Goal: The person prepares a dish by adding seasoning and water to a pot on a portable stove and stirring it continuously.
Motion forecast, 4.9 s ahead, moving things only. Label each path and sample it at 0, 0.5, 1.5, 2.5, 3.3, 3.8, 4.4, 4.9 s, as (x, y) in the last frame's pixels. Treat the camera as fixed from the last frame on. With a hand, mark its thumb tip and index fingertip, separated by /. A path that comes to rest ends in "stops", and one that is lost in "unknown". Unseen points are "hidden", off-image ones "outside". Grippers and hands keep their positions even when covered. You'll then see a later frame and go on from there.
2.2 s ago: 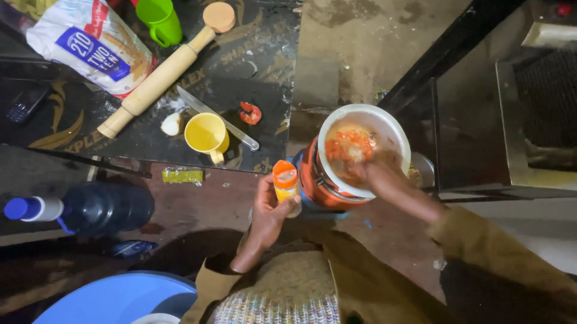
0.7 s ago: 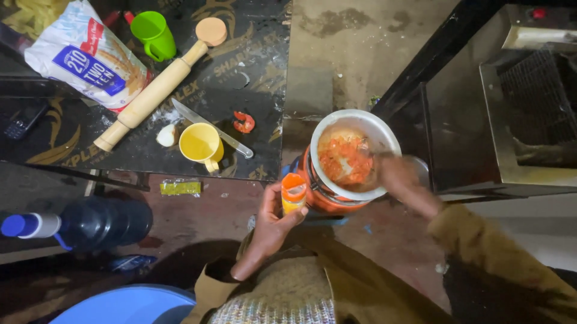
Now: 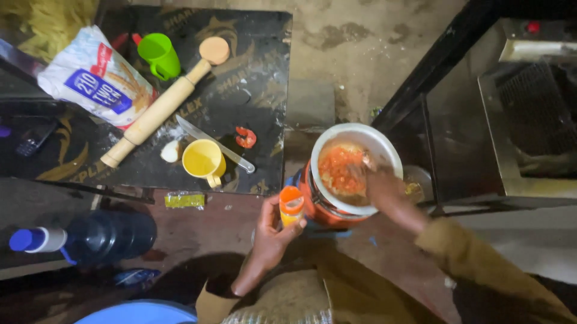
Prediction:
small orange and yellow seasoning bottle: (291, 207) (289, 194) (356, 232) (397, 222) (340, 214) (318, 213) (301, 209) (297, 207)
stirring spoon: (358, 170) (367, 161) (383, 179) (385, 188) (360, 197) (350, 189) (378, 158) (367, 182)
left hand: (305, 221)/(289, 197) (302, 204)/(285, 191) (372, 245)/(362, 221) (409, 234)/(390, 216) (350, 225)/(339, 213) (330, 222)/(316, 211) (315, 218)/(298, 201) (312, 216)/(295, 199)
right hand: (364, 185)/(371, 181) (375, 177)/(380, 181) (396, 192)/(396, 192) (405, 201)/(404, 204) (363, 217)/(364, 220) (368, 196)/(367, 198) (380, 172)/(382, 179) (375, 196)/(377, 192)

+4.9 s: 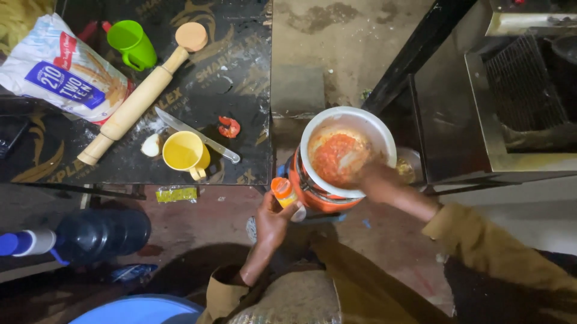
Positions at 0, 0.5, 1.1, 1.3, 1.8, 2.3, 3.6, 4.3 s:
small orange and yellow seasoning bottle: (286, 196) (287, 193) (294, 198) stops
stirring spoon: (356, 167) (331, 162) (353, 149) (342, 177) (360, 149) (366, 160) (350, 181) (350, 155)
left hand: (301, 205)/(284, 189) (301, 203)/(285, 187) (307, 210)/(290, 190) (308, 211)/(291, 192) (311, 214)/(295, 193) stops
right hand: (364, 180)/(366, 177) (350, 175)/(350, 178) (363, 163)/(369, 160) (345, 172)/(351, 177) (375, 165)/(378, 170) (377, 166)/(380, 171) (365, 187)/(362, 191) (366, 165)/(365, 171)

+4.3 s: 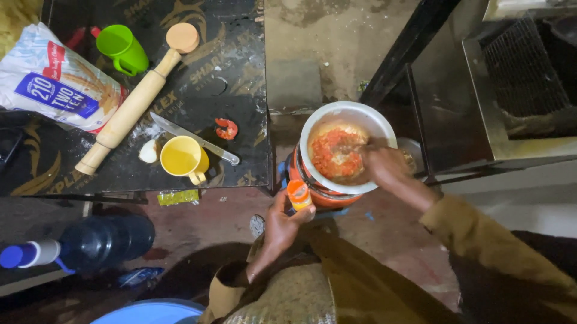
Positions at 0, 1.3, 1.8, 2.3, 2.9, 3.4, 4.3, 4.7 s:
small orange and yellow seasoning bottle: (299, 197) (300, 198) (287, 198) (295, 197) (300, 200) stops
stirring spoon: (351, 149) (359, 148) (365, 164) (343, 167) (344, 156) (355, 139) (368, 140) (371, 152)
left hand: (315, 210)/(298, 190) (314, 211)/(298, 191) (303, 210)/(286, 191) (310, 210)/(295, 191) stops
right hand: (368, 159)/(366, 165) (372, 155)/(373, 165) (376, 163)/(381, 169) (356, 182)/(355, 180) (351, 161)/(348, 163) (370, 155)/(374, 154) (374, 153)/(377, 151) (379, 152)/(382, 153)

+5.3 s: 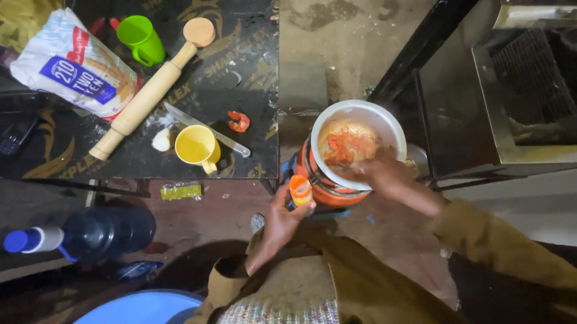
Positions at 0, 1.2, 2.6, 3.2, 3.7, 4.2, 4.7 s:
small orange and yellow seasoning bottle: (301, 193) (304, 198) (307, 194) (312, 194) (309, 193) (312, 191) (319, 195)
stirring spoon: (348, 168) (370, 154) (363, 141) (371, 146) (380, 142) (382, 137) (387, 145)
left hand: (317, 206)/(300, 185) (318, 212)/(303, 188) (320, 208)/(305, 187) (326, 204)/(309, 183) (326, 206)/(311, 184) (327, 205)/(312, 182) (334, 207)/(320, 183)
right hand: (366, 168)/(375, 161) (382, 158)/(385, 165) (376, 152)/(380, 155) (380, 165)/(387, 158) (388, 148)/(387, 153) (383, 142)/(389, 151) (392, 150)/(397, 160)

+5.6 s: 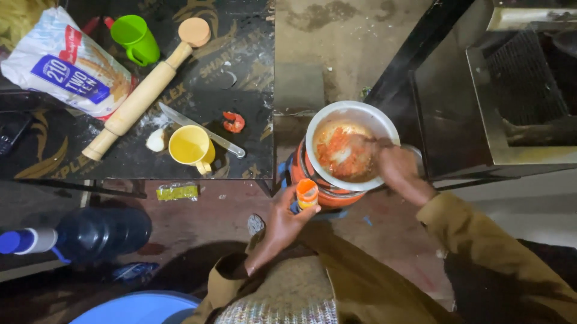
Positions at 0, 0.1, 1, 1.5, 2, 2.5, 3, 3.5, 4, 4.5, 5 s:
small orange and yellow seasoning bottle: (307, 195) (309, 199) (301, 203) (304, 202) (296, 201) (299, 201) (303, 202) (311, 199) (322, 196) (322, 194) (316, 195)
stirring spoon: (366, 144) (369, 160) (358, 157) (361, 149) (359, 134) (351, 162) (377, 146) (370, 166) (355, 174) (365, 145) (358, 159)
left hand: (323, 210)/(306, 186) (321, 210)/(306, 187) (316, 215)/(300, 193) (317, 216)/(302, 193) (311, 216)/(296, 192) (313, 215)/(297, 190) (317, 216)/(302, 191) (325, 213)/(310, 189) (338, 209)/(324, 185) (336, 208)/(324, 184) (330, 208)/(317, 184)
right hand: (379, 158)/(383, 170) (369, 158)/(375, 171) (363, 164)/(366, 160) (370, 150)/(377, 158) (367, 159)/(372, 150) (361, 159)/(365, 161) (383, 149)/(387, 155) (383, 171)/(387, 179) (368, 177)/(370, 182) (377, 147)/(379, 157) (370, 165)/(370, 172)

